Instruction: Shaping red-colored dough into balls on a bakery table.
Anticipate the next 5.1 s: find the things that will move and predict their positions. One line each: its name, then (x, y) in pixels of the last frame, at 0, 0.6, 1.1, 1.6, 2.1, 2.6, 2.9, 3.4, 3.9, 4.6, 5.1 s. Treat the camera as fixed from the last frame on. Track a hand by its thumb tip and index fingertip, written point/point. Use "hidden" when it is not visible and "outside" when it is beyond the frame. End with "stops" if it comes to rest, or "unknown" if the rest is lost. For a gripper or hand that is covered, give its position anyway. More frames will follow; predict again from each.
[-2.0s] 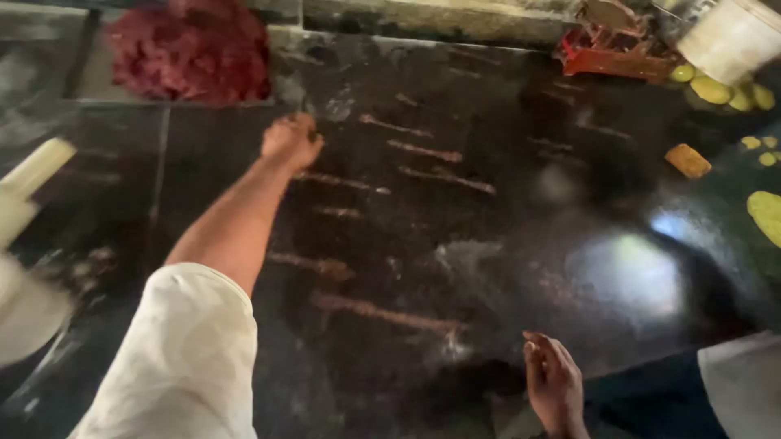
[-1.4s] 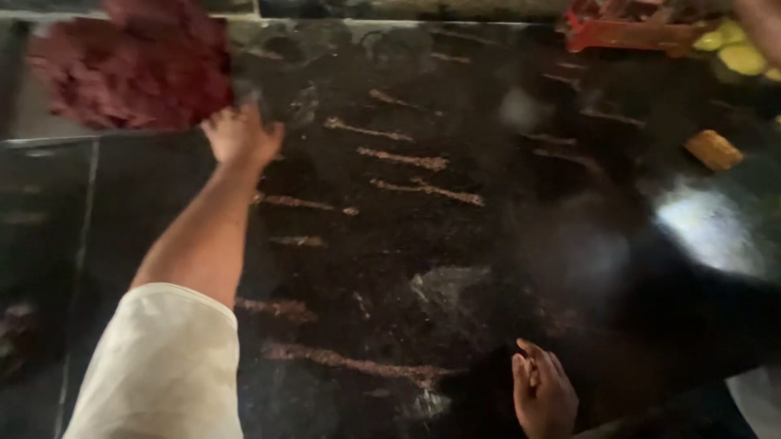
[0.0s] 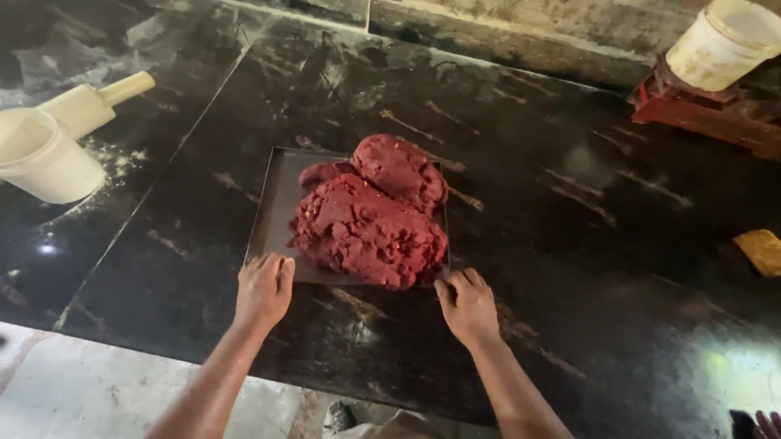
metal tray: (348, 217) (349, 251) stops
large mound of red dough: (366, 234) (373, 272) stops
red dough lump: (400, 171) (407, 202) (393, 202) (399, 194) (419, 212) (418, 205) (416, 199) (435, 195) (416, 197) (441, 197) (621, 110)
left hand: (291, 260)/(285, 265) (271, 268)/(271, 268) (327, 257)/(327, 242) (346, 291)/(343, 282) (389, 212)/(381, 194) (418, 166)/(401, 174) (412, 158)/(397, 169) (429, 158)/(417, 170) (406, 149)/(396, 160) (451, 148)/(438, 157) (661, 81)/(633, 46)
right hand: (440, 282)/(448, 280) (460, 299)/(466, 283) (384, 230)/(389, 169) (394, 211)/(404, 172) (422, 206)/(448, 172) (413, 218)/(445, 196) (407, 207)/(440, 187) (417, 205)/(447, 182) (410, 215)/(448, 178) (420, 208)/(458, 178) (563, 177)/(658, 117)

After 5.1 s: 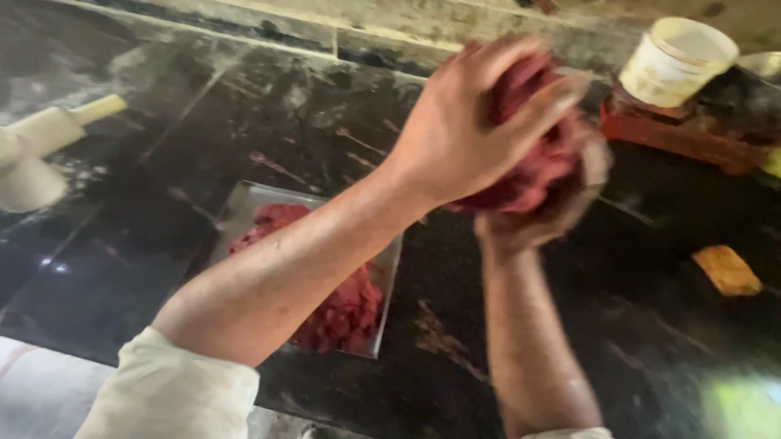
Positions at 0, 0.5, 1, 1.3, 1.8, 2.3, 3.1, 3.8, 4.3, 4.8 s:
red dough lump: (522, 132) (559, 233) (539, 229) (538, 233) (546, 247) (535, 222) stops
red dough ball: hidden hidden hidden hidden hidden (533, 290) (518, 317) (515, 349) (500, 347) (518, 331)
left hand: (567, 100)/(547, 65) (514, 217)/(508, 203) (553, 237)/(554, 227) (560, 239)/(555, 240) (541, 273)/(543, 258) (542, 295)/(539, 278) (525, 343)/(523, 313) (520, 364)/(531, 317) (481, 299)/(505, 301) (481, 264)/(512, 266)
right hand: (484, 201)/(577, 136) (537, 298)/(557, 265) (549, 255)/(555, 234) (543, 256)/(551, 243) (561, 281)/(562, 269) (534, 296)/(541, 280) (526, 349)/(532, 320) (506, 360)/(527, 325) (550, 332)/(531, 317) (574, 279)/(557, 276)

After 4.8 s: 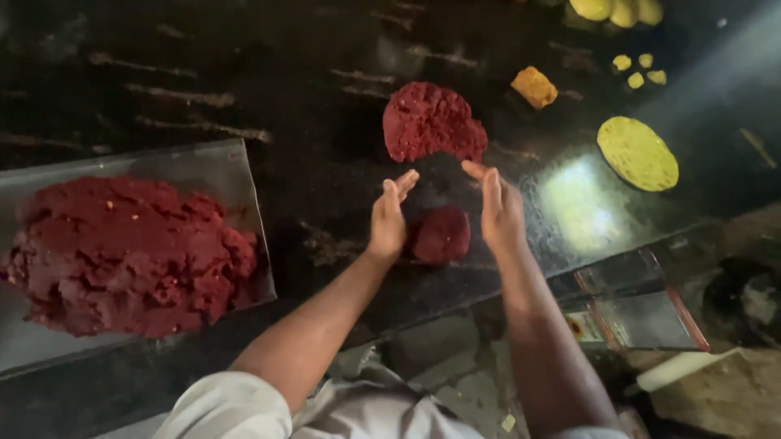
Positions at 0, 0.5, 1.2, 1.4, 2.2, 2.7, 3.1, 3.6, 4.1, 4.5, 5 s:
red dough lump: (432, 123) (432, 123) (432, 123) (432, 123) (432, 123) (437, 150) (408, 151) (428, 133) stops
red dough ball: (439, 235) (436, 247) (421, 252) (421, 253) (540, 142) (546, 161) stops
red dough ball: hidden hidden hidden hidden hidden hidden hidden (451, 180) (429, 174) (452, 195) (464, 217)
left hand: (387, 185)/(413, 175) (375, 221)/(385, 203) (378, 217)/(393, 199) (395, 225)/(407, 215) (426, 202)/(404, 180) (440, 181)/(424, 154) (432, 119)/(411, 104) (454, 210)/(449, 182) (437, 127)/(415, 116) (473, 233)/(464, 192) (468, 216)/(456, 195)
right hand: (475, 173)/(458, 174) (397, 274)/(408, 233) (425, 276)/(420, 254) (448, 248)/(447, 228) (517, 138)/(540, 114) (468, 116)/(445, 109) (426, 127)/(414, 124) (450, 219)/(443, 196) (423, 141)/(412, 127) (461, 219)/(463, 191) (473, 184)/(448, 181)

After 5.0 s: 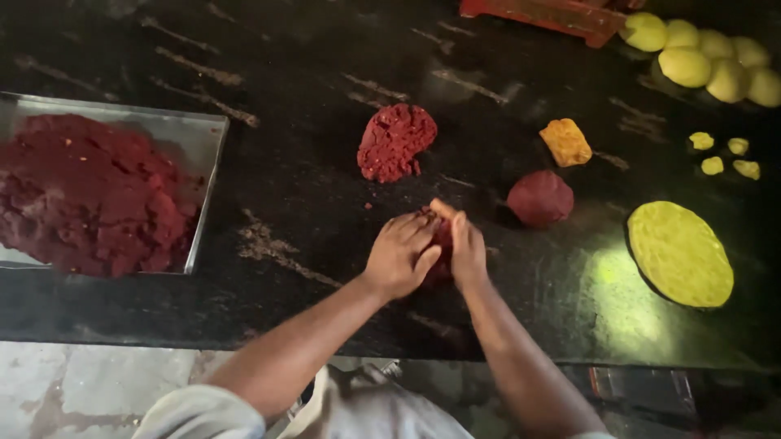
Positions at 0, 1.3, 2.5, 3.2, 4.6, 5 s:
red dough lump: (395, 141) (395, 141) (395, 141) (395, 141) (391, 169) (392, 167)
red dough ball: (439, 248) (428, 283) (440, 293) (437, 277) (533, 216) (533, 216)
left hand: (437, 248)/(435, 223) (398, 245)/(409, 230) (332, 265)/(349, 238) (385, 255)/(389, 229) (379, 139)/(392, 123) (388, 123)/(392, 127)
right hand: (460, 214)/(439, 205) (502, 274)/(485, 256) (392, 339)/(406, 290) (407, 321)/(413, 284) (419, 129)/(410, 122) (400, 132)/(398, 127)

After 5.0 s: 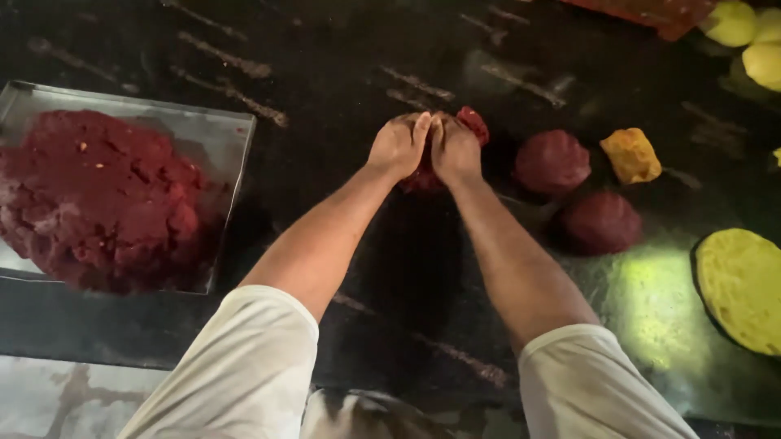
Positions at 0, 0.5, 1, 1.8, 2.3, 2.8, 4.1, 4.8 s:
red dough lump: (426, 161) (420, 214) (416, 223) (421, 256) (418, 221) (418, 283) (432, 278) (416, 273)
small red dough scrap: (472, 124) (437, 155) stops
left hand: (423, 114)/(426, 117) (422, 196)/(427, 177) (423, 200)/(423, 170) (388, 228)/(411, 201) (333, 254)/(337, 221) (371, 257)/(376, 213) (335, 263)/(345, 237) (350, 265)/(353, 242)
right hand: (435, 122)/(433, 117) (434, 212)/(433, 185) (428, 210)/(430, 177) (407, 257)/(421, 223) (408, 188)/(433, 147) (371, 325)/(395, 270) (413, 305)/(427, 264) (394, 313)/(405, 275)

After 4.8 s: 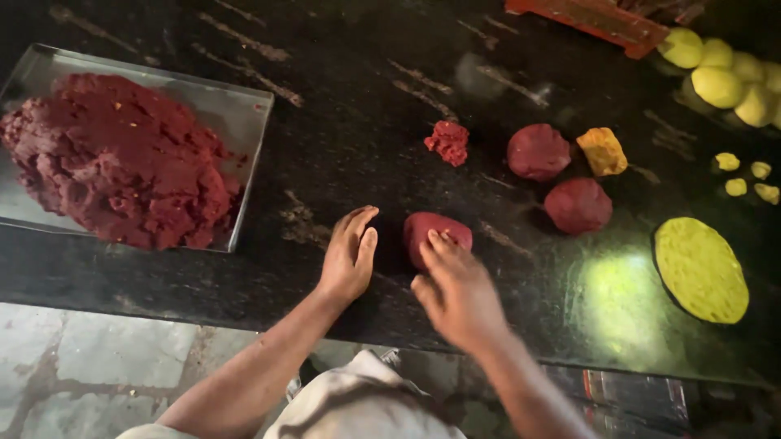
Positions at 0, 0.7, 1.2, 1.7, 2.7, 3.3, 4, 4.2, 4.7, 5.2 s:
red dough lump: (437, 240) (435, 230) (425, 228) (425, 198) (429, 303) (490, 147) (500, 109) stops
small red dough scrap: (447, 143) (440, 140) (430, 145) (430, 145) (430, 145) (430, 145) (430, 145) (430, 145) (426, 183) (423, 220)
left hand: (372, 231)/(373, 211) (374, 231)/(373, 214) (376, 233)/(377, 217) (380, 233)/(378, 218) (417, 333)/(426, 296) (422, 136)/(431, 104) (390, 198)/(371, 173) (392, 198)/(375, 177) (395, 200)/(380, 182) (401, 198)/(388, 186)
right hand: (419, 274)/(430, 239) (446, 163)/(446, 154) (427, 250)/(427, 218) (408, 182)/(422, 174) (458, 311)/(455, 278) (511, 124)/(526, 101) (503, 55)/(516, 60) (498, 72)/(516, 57) (420, 133)/(434, 119) (422, 216)/(422, 199)

